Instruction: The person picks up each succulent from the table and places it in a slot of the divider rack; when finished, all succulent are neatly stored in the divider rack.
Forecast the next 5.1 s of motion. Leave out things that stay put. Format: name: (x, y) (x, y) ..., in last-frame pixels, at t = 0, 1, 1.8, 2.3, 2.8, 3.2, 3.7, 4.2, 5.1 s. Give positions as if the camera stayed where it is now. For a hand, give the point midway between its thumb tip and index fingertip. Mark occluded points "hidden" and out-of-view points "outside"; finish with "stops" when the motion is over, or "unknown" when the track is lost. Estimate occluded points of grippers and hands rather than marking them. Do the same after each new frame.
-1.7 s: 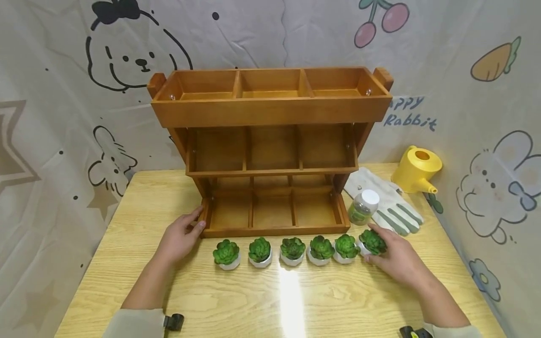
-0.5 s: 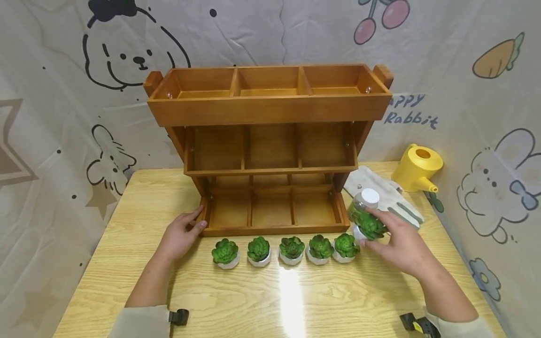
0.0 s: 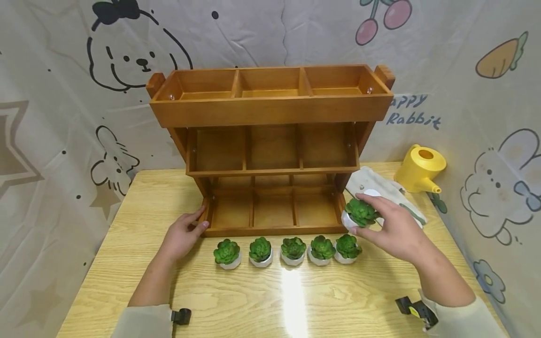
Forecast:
green succulent in white pot: (358, 215) (313, 196) (269, 186) (242, 178) (216, 168) (202, 159) (197, 155) (198, 158) (202, 159)
right hand: (351, 211) (306, 195) (265, 185) (239, 178) (215, 168) (202, 159) (198, 154) (199, 156) (216, 164)

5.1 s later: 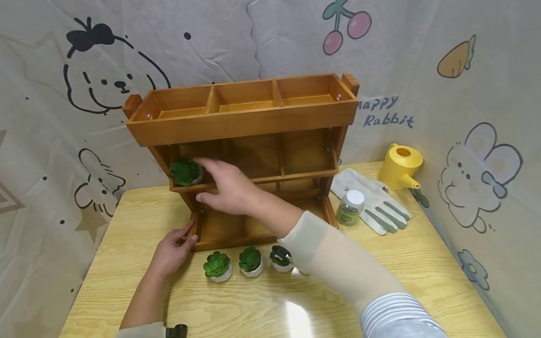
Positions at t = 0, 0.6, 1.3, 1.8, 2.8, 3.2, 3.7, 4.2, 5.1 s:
right hand: (198, 177) (209, 190) (237, 205) (262, 215) (310, 230) (325, 236) (334, 248) stops

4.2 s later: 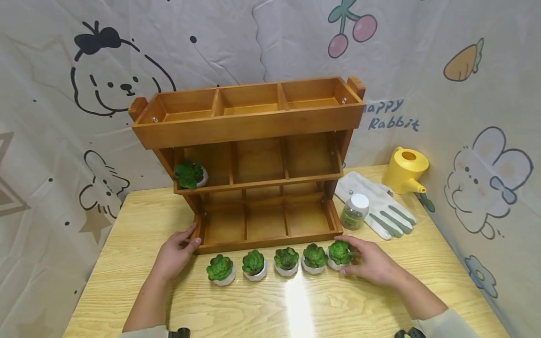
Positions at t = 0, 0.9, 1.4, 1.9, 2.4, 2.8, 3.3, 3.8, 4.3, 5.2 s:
green succulent in white pot: (339, 254) (341, 254) (341, 249) (335, 238) (323, 230) (312, 222) (295, 208) (276, 193) (261, 178) (245, 168)
right hand: (335, 252) (338, 254) (338, 246) (332, 237) (320, 229) (309, 222) (294, 209) (276, 195) (261, 180) (244, 170)

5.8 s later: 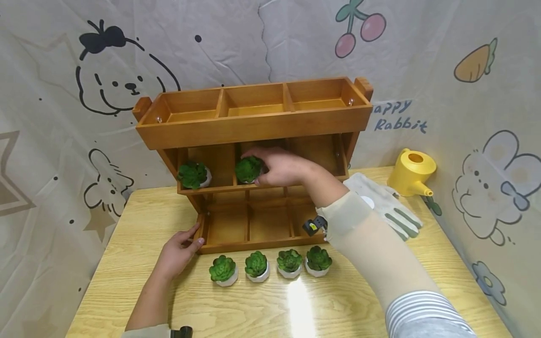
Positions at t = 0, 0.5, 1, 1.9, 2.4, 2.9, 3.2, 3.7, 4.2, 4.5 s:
right hand: (248, 170) (250, 167) (259, 167) (277, 175) (284, 185) (291, 195) (296, 205) (305, 216) (313, 231) (314, 243)

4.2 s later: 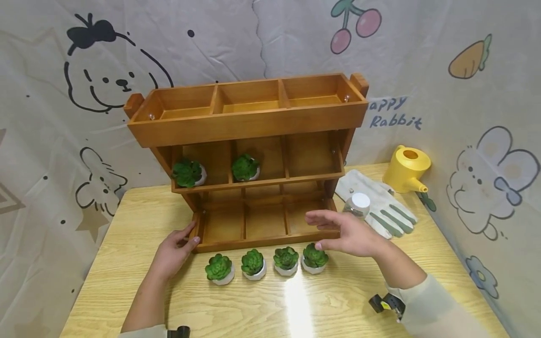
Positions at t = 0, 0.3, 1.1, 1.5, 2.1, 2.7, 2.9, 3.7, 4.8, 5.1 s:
green succulent in white pot: (314, 258) (314, 258) (314, 258) (315, 258) (315, 259) (317, 258) (318, 257) (325, 244) (326, 228) (328, 222)
right hand: (309, 229) (310, 240) (310, 252) (309, 255) (309, 256) (312, 255) (313, 255) (320, 241) (320, 227) (321, 221)

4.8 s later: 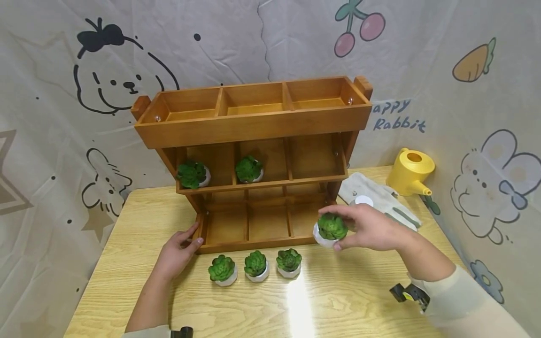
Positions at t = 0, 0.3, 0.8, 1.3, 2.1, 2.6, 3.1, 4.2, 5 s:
green succulent in white pot: (330, 230) (331, 224) (330, 207) (325, 185) (313, 163) (307, 163) stops
right hand: (323, 229) (324, 223) (323, 206) (319, 185) (308, 163) (302, 163) (300, 165) (313, 165) (323, 180)

